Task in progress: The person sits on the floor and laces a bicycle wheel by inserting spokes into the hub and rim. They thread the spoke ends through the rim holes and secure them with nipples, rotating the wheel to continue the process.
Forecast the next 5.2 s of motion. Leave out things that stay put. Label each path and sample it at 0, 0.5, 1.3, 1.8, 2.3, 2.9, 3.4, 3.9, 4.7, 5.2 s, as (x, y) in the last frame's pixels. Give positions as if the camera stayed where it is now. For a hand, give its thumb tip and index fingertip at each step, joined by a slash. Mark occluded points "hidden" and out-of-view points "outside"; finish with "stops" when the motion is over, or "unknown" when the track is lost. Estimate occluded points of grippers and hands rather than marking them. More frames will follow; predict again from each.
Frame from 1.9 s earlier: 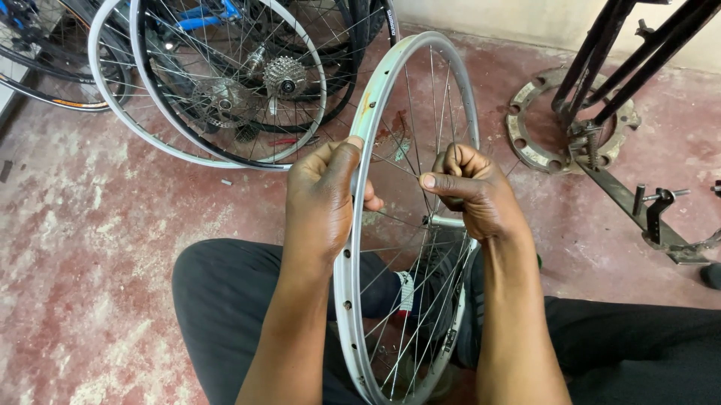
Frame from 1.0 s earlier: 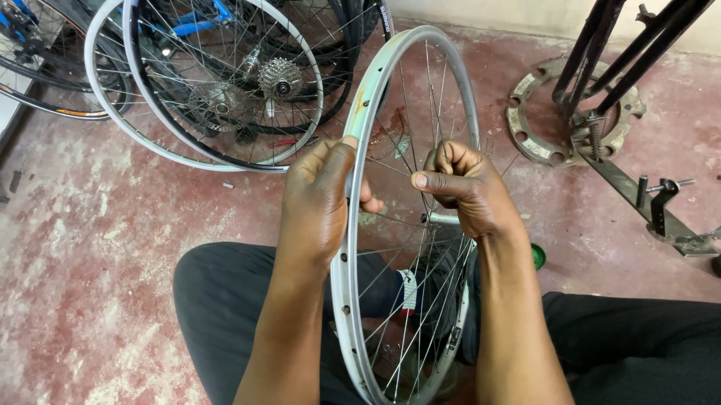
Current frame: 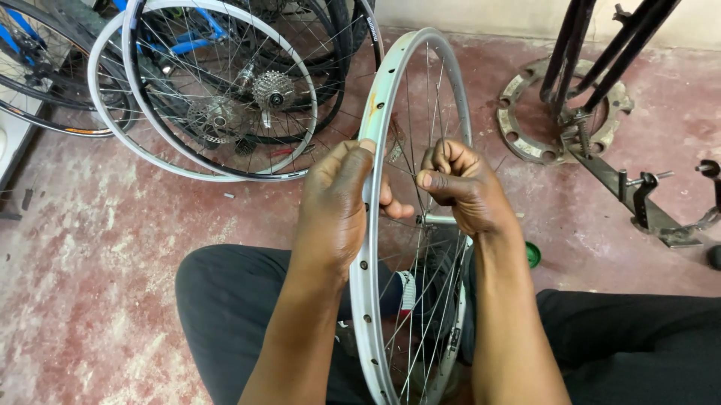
silver bicycle wheel being laced: (412, 219) (447, 226) (455, 223) (460, 223) (462, 219) (454, 215) (452, 218) (455, 218) (463, 216) (442, 218)
left hand: (366, 148)/(380, 156) (436, 141)/(446, 153) (451, 145)/(455, 144) (447, 145)/(466, 150) (459, 152)/(458, 142) (450, 152)/(441, 137) (463, 174)/(435, 146) (431, 146)/(439, 140) (427, 144)/(445, 139) (407, 156)/(426, 141)
right hand: (417, 177)/(449, 176) (464, 167)/(487, 169) (485, 163)/(482, 161) (497, 157)/(475, 140) (496, 162)/(487, 158) (497, 177)/(481, 194) (486, 193)/(480, 217) (487, 196)/(476, 203) (487, 201)/(484, 197) (473, 198)/(472, 204)

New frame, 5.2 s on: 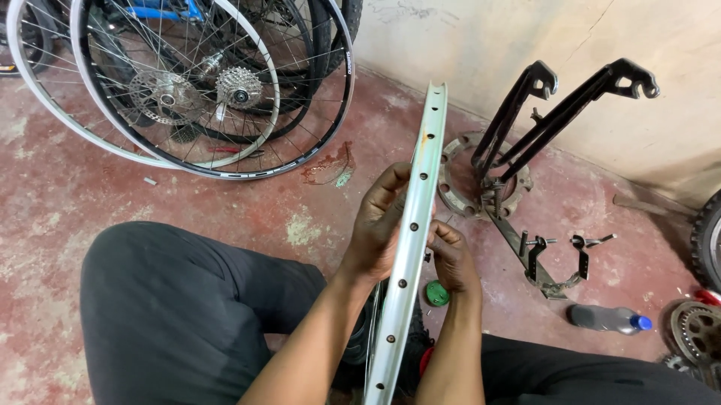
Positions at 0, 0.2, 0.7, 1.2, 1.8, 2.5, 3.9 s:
left hand: (412, 187)/(427, 178) (404, 191)/(416, 180) (409, 189)/(422, 181) (417, 190)/(442, 184) (428, 196)/(425, 186) (424, 194)/(439, 195) (418, 199)/(443, 178)
right hand: (426, 235)/(423, 239) (434, 227)/(417, 229) (438, 207)/(438, 208) (439, 225)/(441, 209) (436, 226)/(448, 220) (438, 223)/(444, 208) (446, 229)/(435, 214)

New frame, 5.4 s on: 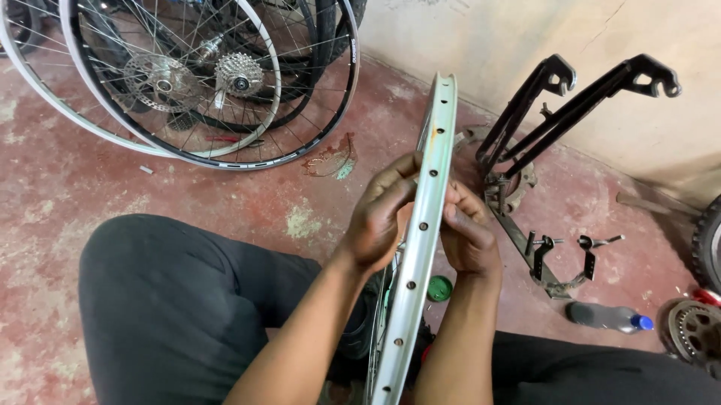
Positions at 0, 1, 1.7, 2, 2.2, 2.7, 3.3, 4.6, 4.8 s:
silver bicycle wheel being laced: (415, 245) (376, 305) (375, 250) (399, 242) (396, 228) (374, 238) (379, 262) (374, 235) (372, 231)
round silver spoke wrench: hidden hidden (384, 304) hidden hidden hidden (453, 212) (441, 197) (464, 201)
left hand: (423, 185)/(450, 172) (399, 199)/(420, 220) (385, 154)/(399, 161) (424, 141)/(433, 169) (427, 134)/(437, 167) (378, 152)/(388, 178) (387, 217)/(394, 243) (373, 172)/(379, 204) (372, 175)/(373, 206)
right hand: (450, 211)/(441, 204) (450, 210)/(446, 215) (401, 316)/(409, 302) (388, 313)/(395, 305) (388, 307)/(392, 302) (481, 240)/(478, 248) (415, 195)/(422, 192) (430, 196)/(431, 175) (471, 189)/(470, 178)

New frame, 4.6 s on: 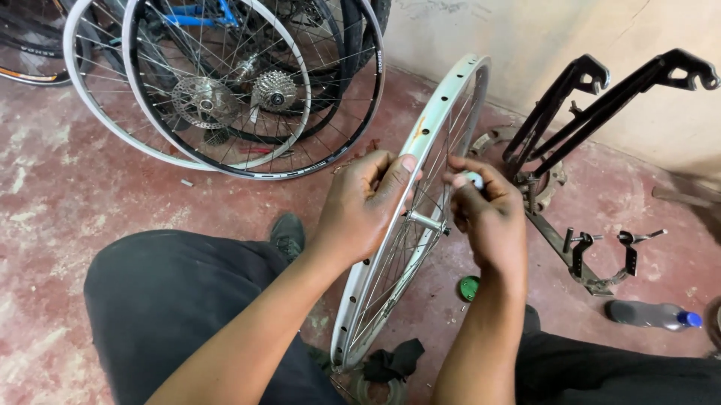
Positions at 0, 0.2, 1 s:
round silver spoke wrench: (471, 181) (494, 183) (472, 187)
left hand: (408, 156)/(414, 188) (408, 159)/(408, 190) (394, 165)/(399, 185)
right hand: (459, 181)/(458, 161) (499, 172)/(498, 161) (467, 206)/(460, 163)

